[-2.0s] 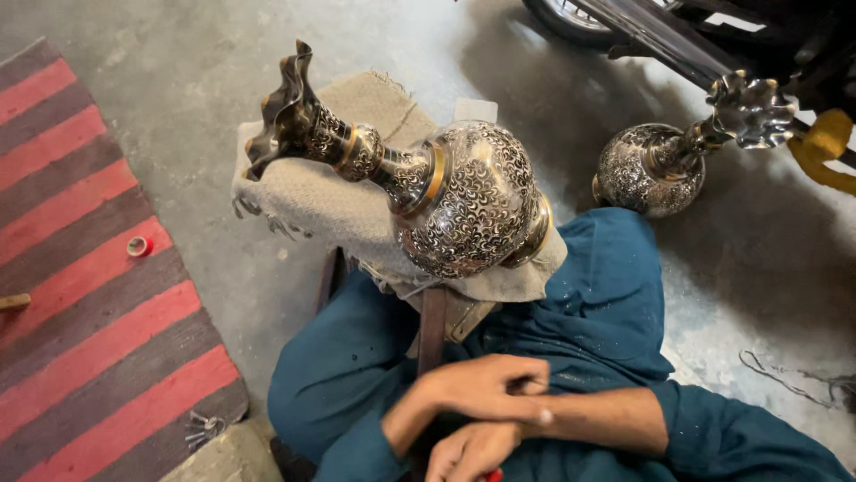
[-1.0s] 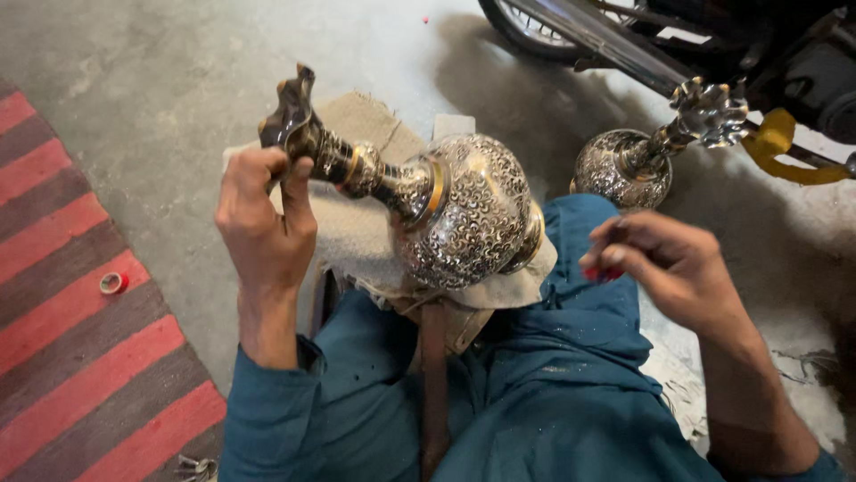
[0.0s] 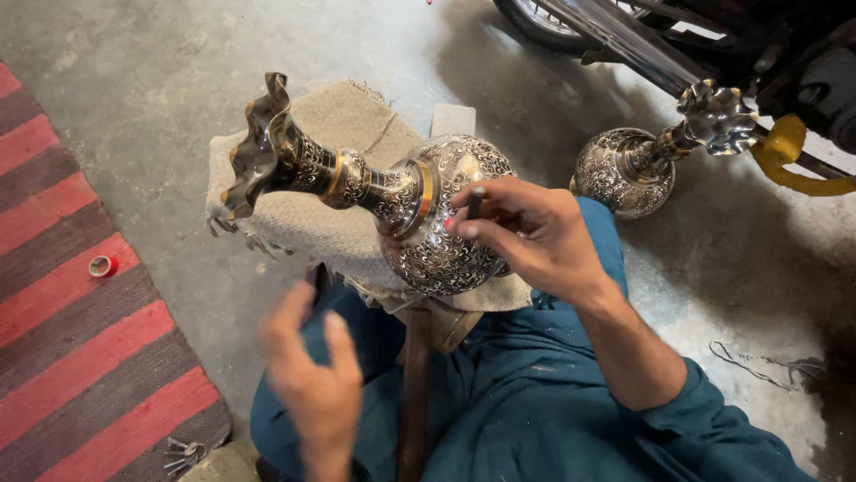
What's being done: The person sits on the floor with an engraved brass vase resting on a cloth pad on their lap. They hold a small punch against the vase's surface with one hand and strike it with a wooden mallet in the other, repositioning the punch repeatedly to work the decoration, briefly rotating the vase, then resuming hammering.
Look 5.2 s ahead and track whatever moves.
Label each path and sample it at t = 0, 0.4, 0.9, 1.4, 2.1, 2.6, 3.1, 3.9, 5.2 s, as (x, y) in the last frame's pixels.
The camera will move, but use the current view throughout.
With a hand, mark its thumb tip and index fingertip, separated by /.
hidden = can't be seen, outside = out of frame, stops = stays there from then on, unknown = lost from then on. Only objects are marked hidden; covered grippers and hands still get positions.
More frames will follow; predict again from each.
dark wooden stick mallet: (415, 391) (402, 379) (307, 304) (276, 252) (285, 255) (284, 250) (297, 244) (309, 247) (307, 234)
small metal punch with red tape: (468, 209) (467, 208) (459, 205) (458, 205) (457, 209) (458, 206) (457, 204) (451, 206) (448, 203)
left hand: (338, 322)/(303, 295) (427, 398)/(400, 379) (321, 331)/(281, 257) (283, 267)/(295, 162) (303, 254)/(314, 158) (306, 256)/(311, 154) (304, 257)/(313, 165) (315, 264)/(304, 164) (312, 266)/(306, 166)
right hand: (466, 234)/(458, 204) (459, 222)/(455, 190) (451, 218)/(449, 190) (451, 217)/(448, 187) (448, 220)/(446, 187) (453, 217)/(447, 189) (455, 215)/(452, 185) (450, 219)/(446, 188) (447, 221)/(436, 189)

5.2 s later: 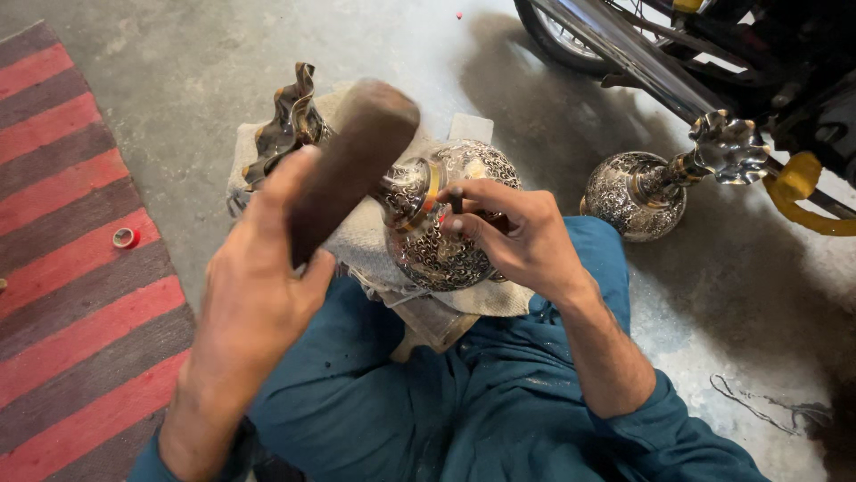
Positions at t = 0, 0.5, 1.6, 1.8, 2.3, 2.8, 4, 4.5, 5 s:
dark wooden stick mallet: (314, 214) (317, 226) (324, 301) (322, 277) (323, 251) (329, 246) (319, 231) (284, 248) (299, 291)
small metal punch with red tape: (455, 206) (453, 207) (445, 195) (442, 197) (441, 200) (443, 201) (439, 200) (436, 201) (443, 182)
left hand: (319, 253)/(322, 156) (320, 250)/(319, 154) (359, 322)/(326, 289) (336, 314)/(300, 244) (326, 288)/(308, 197) (322, 276)/(298, 192) (317, 264)/(294, 199) (318, 272)/(285, 201) (339, 311)/(297, 274)
right hand: (452, 223)/(444, 192) (450, 222)/(441, 194) (446, 217)/(429, 191) (447, 220)/(431, 188) (445, 220)/(427, 196) (446, 219)/(425, 193) (445, 220)/(421, 200) (443, 219)/(416, 199) (445, 202)/(420, 189)

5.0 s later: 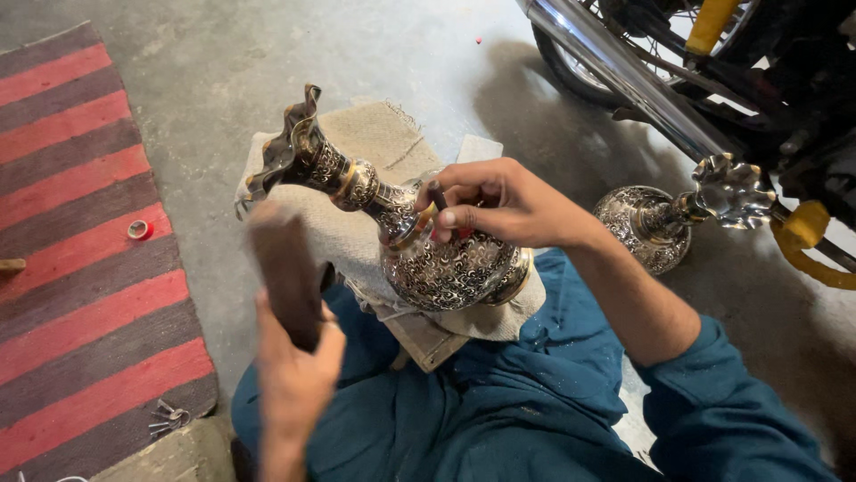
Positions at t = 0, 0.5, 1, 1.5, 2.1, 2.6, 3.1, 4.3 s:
dark wooden stick mallet: (294, 297) (328, 320) (307, 290) (318, 277) (304, 274) (296, 272) (331, 272) (320, 282)
small metal punch with red tape: (440, 204) (419, 225) (419, 233) (417, 231) (416, 219) (415, 226) (419, 223) (430, 213)
left hand: (331, 320)/(294, 280) (364, 338)/(339, 320) (342, 316)/(305, 279) (328, 306)/(293, 249) (322, 304)/(293, 249) (324, 305)/(295, 239) (320, 304)/(294, 248) (310, 321)/(295, 256)
right hand: (440, 223)/(418, 208) (428, 250)/(414, 235) (431, 255)/(425, 246) (427, 251)/(420, 239) (425, 242)/(411, 226) (425, 249)/(409, 234) (429, 246)/(409, 228) (445, 219)/(424, 202)

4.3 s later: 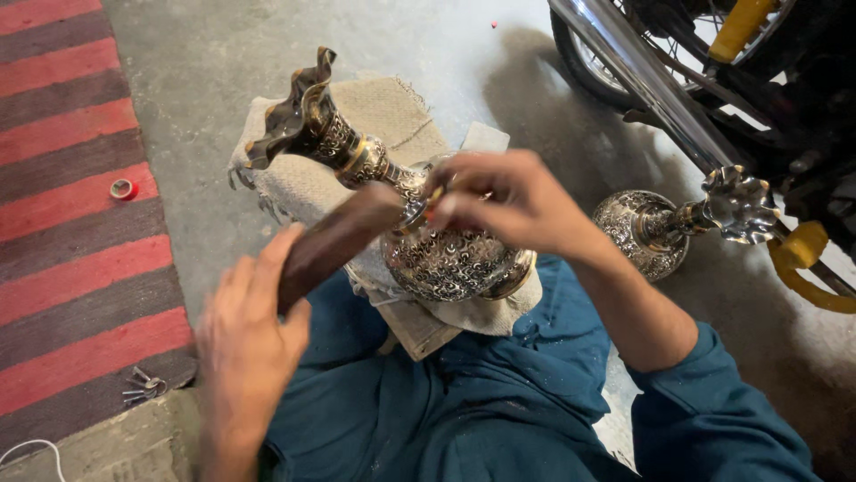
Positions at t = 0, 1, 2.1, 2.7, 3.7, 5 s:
dark wooden stick mallet: (313, 261) (341, 320) (301, 248) (307, 271) (321, 193) (384, 382)
small metal punch with red tape: (435, 199) (422, 215) (420, 214) (422, 192) (463, 190) (555, 235)
left hand: (299, 300)/(289, 232) (376, 336)/(356, 317) (310, 287)/(284, 218) (323, 306)/(293, 256) (307, 258)/(307, 155) (392, 423)/(374, 364)
right hand: (449, 208)/(429, 188) (438, 239)/(416, 219) (429, 237)/(413, 217) (432, 209)/(414, 192) (456, 204)/(454, 176) (559, 226)/(554, 229)

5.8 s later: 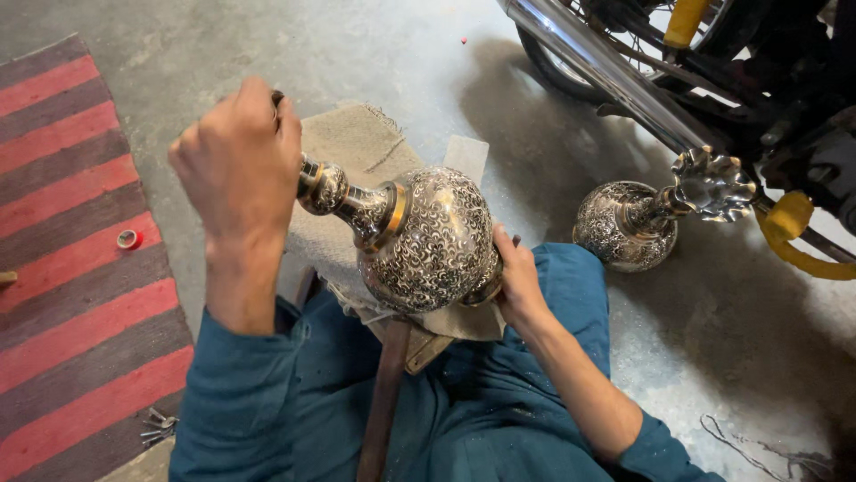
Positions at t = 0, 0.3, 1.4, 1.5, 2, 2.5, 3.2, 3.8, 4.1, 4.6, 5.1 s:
dark wooden stick mallet: (384, 399) (384, 399) (384, 399) (384, 399) (384, 399) (391, 386) (348, 390) (281, 292) (275, 260) (286, 242) (291, 253)
small metal punch with red tape: (515, 242) (518, 279) (537, 257) (539, 247) (530, 255) (563, 232) (457, 222) (440, 221) (436, 222) (420, 226) (409, 227)
left hand: (288, 104)/(265, 121) (263, 153)/(250, 176) (288, 155)/(277, 164) (289, 150)/(277, 164) (283, 162)/(268, 168) (398, 398)/(381, 372) (401, 366)/(369, 355) (310, 327)/(274, 251) (287, 299)/(281, 197) (282, 291)/(286, 190) (275, 295)/(279, 193)
right hand: (500, 226)/(476, 232) (509, 246)/(492, 244) (524, 221)/(506, 248) (523, 219)/(503, 240) (519, 224)/(509, 254) (563, 246)/(558, 229) (454, 241)/(447, 219) (434, 235)/(435, 209) (433, 237)/(430, 207) (424, 239)/(417, 211) (409, 249)/(404, 216)

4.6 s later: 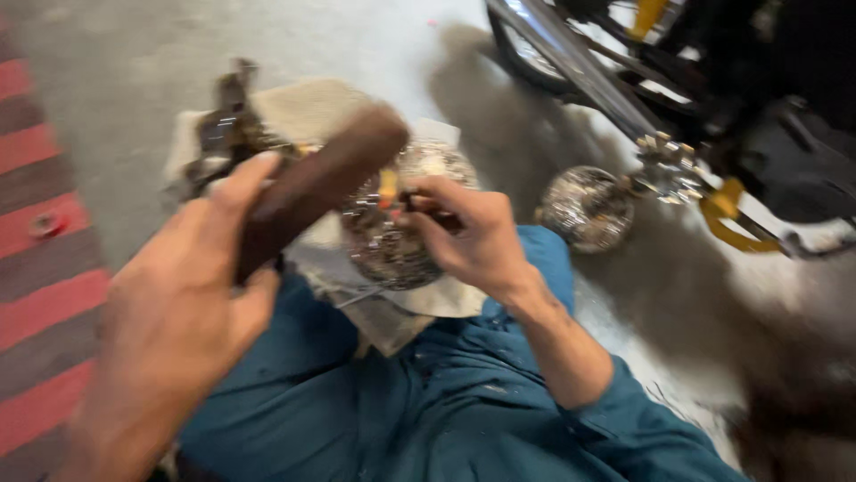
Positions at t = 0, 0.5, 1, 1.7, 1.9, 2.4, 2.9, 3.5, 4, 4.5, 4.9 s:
engraved brass vase with ruffled rim: (609, 198) (609, 198) (609, 198) (605, 198) (603, 199) (595, 140) (668, 150) (661, 176) (648, 167) (607, 143) (558, 140)
dark wooden stick mallet: (288, 208) (287, 223) (290, 226) (260, 396) (293, 425) (373, 450) (364, 437) (359, 438) (360, 443) (378, 438) (404, 447)
left hand: (260, 271)/(269, 160) (251, 276)/(258, 164) (245, 273)/(260, 170) (273, 423)/(244, 375) (316, 458)/(295, 410) outside/(364, 426) (374, 472)/(357, 420) (374, 481)/(356, 439) (373, 470)/(355, 437) (361, 453)/(341, 429) (297, 202)/(262, 170)
right hand: (408, 217)/(401, 188) (393, 227)/(389, 193) (394, 228)/(390, 196) (648, 151)/(648, 155) (620, 166)/(648, 170) (670, 89)/(686, 117) (814, 47)/(831, 82) (825, 74)/(832, 99) (797, 57)/(796, 73) (692, 44)/(717, 49) (575, 81)/(600, 100)

